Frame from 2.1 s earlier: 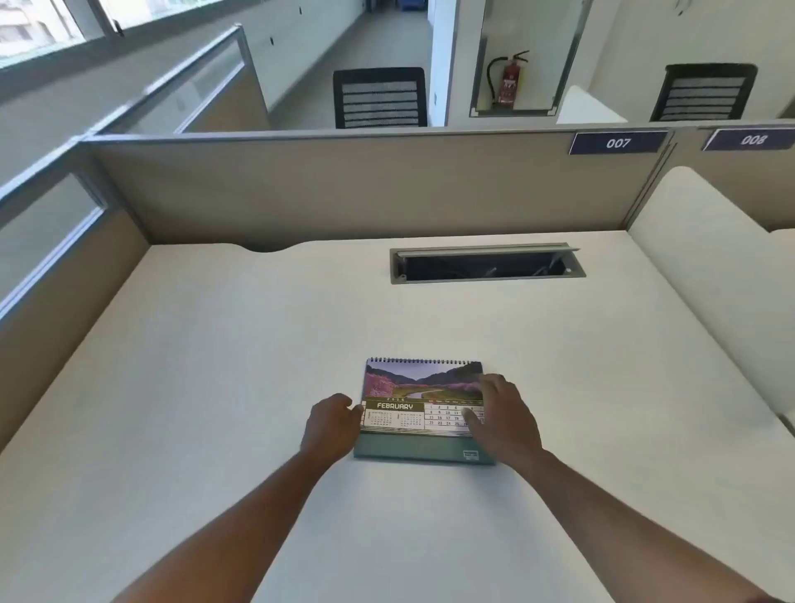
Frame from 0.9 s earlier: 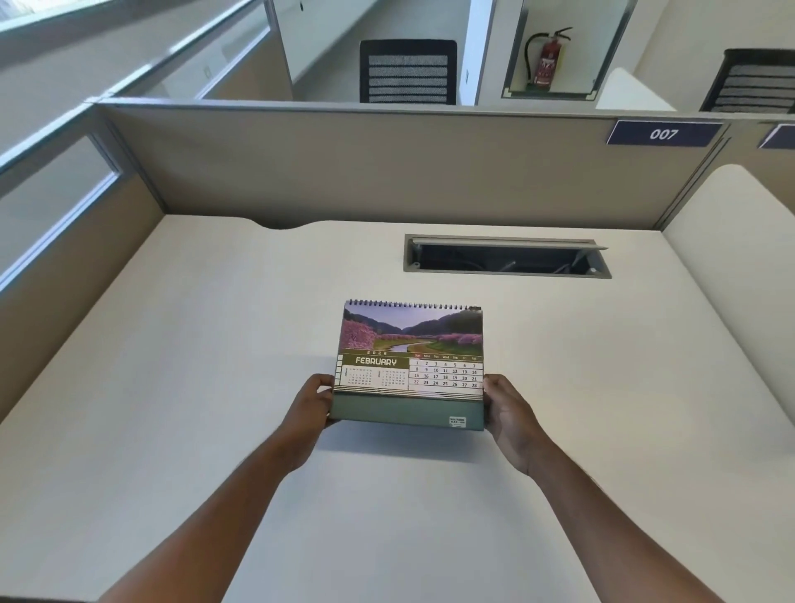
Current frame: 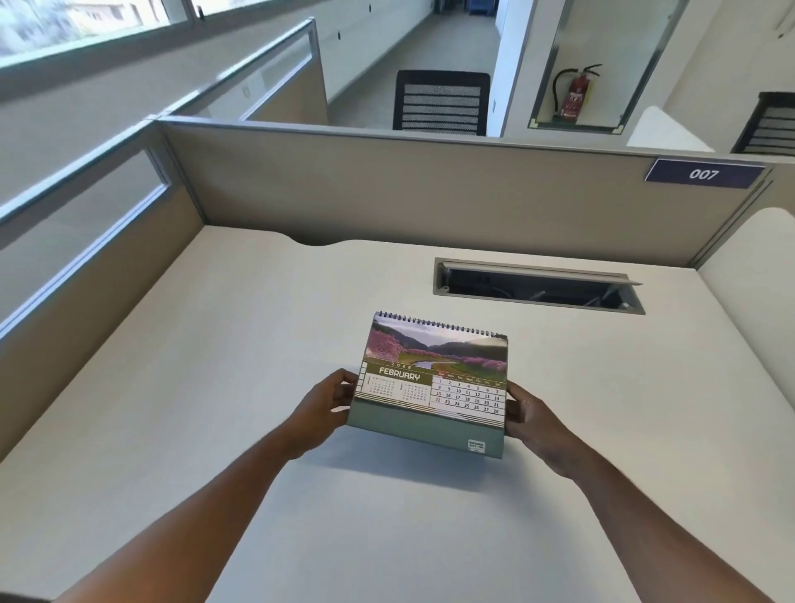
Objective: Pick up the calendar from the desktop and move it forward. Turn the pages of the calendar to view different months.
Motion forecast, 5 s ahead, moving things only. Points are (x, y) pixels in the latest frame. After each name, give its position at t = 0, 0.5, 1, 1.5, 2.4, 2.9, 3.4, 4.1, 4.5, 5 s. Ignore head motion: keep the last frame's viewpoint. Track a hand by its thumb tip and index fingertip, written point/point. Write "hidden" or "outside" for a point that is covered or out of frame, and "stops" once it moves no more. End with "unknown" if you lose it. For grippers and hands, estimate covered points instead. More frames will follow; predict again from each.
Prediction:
spiral-bound desk calendar: (431, 384) (426, 390) (424, 407) (422, 407) (406, 393) (371, 314) (367, 263) (373, 253) stops
left hand: (356, 414)/(362, 393) (340, 410)/(360, 402) (345, 428)/(363, 407) (344, 431)/(355, 413) (322, 384)/(343, 376) (301, 324)/(326, 309) (308, 260)/(329, 261) (326, 259)/(340, 247) (319, 280)/(321, 261) (316, 277)/(318, 263)
right hand: (486, 426)/(480, 388) (494, 421)/(477, 400) (492, 438)/(471, 421) (499, 448)/(483, 437) (470, 402)/(465, 397) (423, 321)/(420, 332) (416, 264)/(411, 274) (422, 256)/(415, 266) (418, 280)/(421, 270) (410, 279)/(417, 281)

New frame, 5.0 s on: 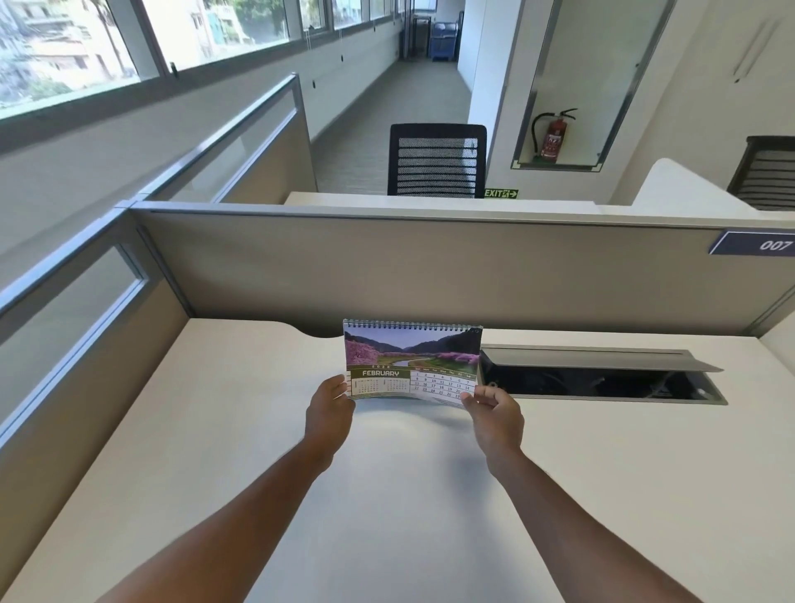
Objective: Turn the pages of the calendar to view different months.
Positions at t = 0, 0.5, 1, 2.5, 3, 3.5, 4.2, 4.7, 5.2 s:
left hand: (347, 402)/(345, 380) (343, 398)/(344, 393) (313, 343)/(347, 358) (347, 374)/(348, 366) (346, 381)/(345, 377) (331, 342)/(348, 364) (345, 313)/(354, 310) (352, 361)/(360, 352) (360, 368)/(355, 359)
right hand: (464, 394)/(471, 395) (468, 398)/(472, 398) (504, 347)/(476, 361) (460, 387)/(471, 377) (465, 386)/(479, 383) (501, 343)/(484, 377) (459, 341)/(453, 323) (471, 378)/(471, 361) (469, 383)/(478, 374)

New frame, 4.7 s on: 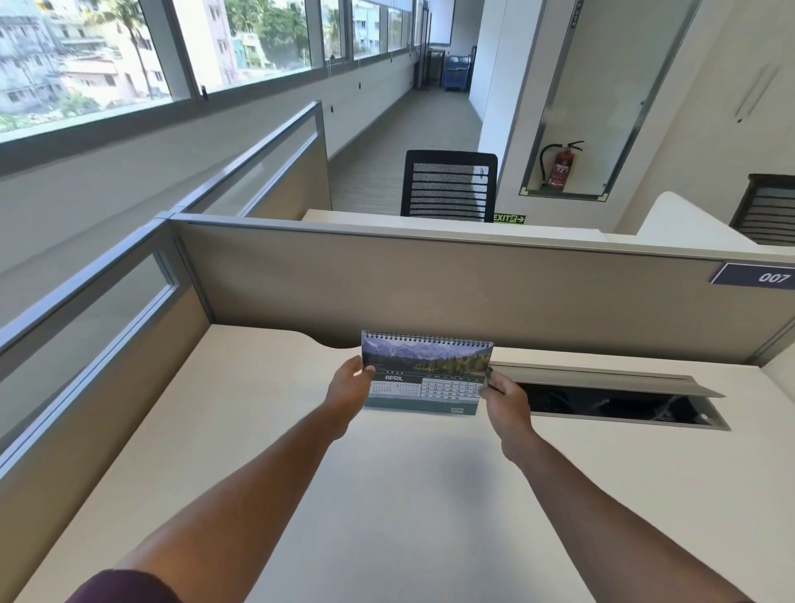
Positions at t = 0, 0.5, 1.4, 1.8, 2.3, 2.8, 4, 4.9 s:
left hand: (369, 369)/(376, 361) (376, 376)/(371, 368) (330, 334)/(374, 354) (368, 327)/(381, 327) (346, 346)/(356, 343) (351, 357)/(369, 368) (328, 311)/(367, 328) (357, 341)/(366, 348)
right hand: (481, 391)/(481, 375) (479, 395)/(487, 388) (515, 358)/(487, 367) (495, 357)/(483, 328) (494, 370)/(498, 348) (478, 392)/(483, 381) (529, 323)/(485, 338) (493, 365)/(487, 366)

